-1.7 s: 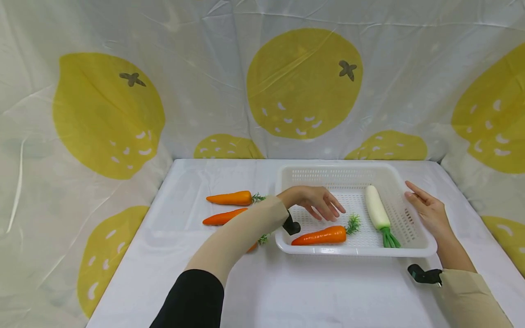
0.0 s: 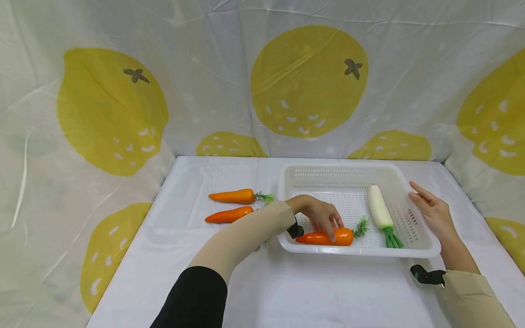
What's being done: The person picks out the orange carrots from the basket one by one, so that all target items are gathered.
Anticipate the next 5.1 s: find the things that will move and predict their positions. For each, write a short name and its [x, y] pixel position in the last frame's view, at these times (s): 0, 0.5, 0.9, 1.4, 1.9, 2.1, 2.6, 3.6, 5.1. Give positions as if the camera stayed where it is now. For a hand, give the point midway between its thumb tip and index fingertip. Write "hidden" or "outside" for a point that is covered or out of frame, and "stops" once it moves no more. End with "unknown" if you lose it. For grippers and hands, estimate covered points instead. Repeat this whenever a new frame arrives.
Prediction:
orange toy carrot: [333, 238] [341, 225] [347, 211] [344, 202] [323, 207] [312, 211] [283, 220] [237, 258] [232, 270]
left hand: [334, 238] [343, 224] [350, 210] [345, 201] [325, 207] [314, 210] [283, 220] [237, 259] [231, 270]

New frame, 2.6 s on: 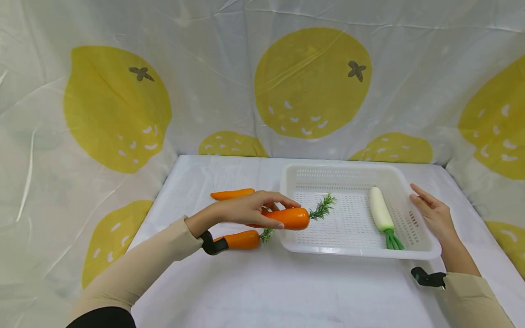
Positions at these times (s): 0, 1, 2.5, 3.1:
orange toy carrot: [285, 220] [239, 257] [233, 268] [233, 267]
left hand: [286, 219] [239, 257] [233, 269] [232, 267]

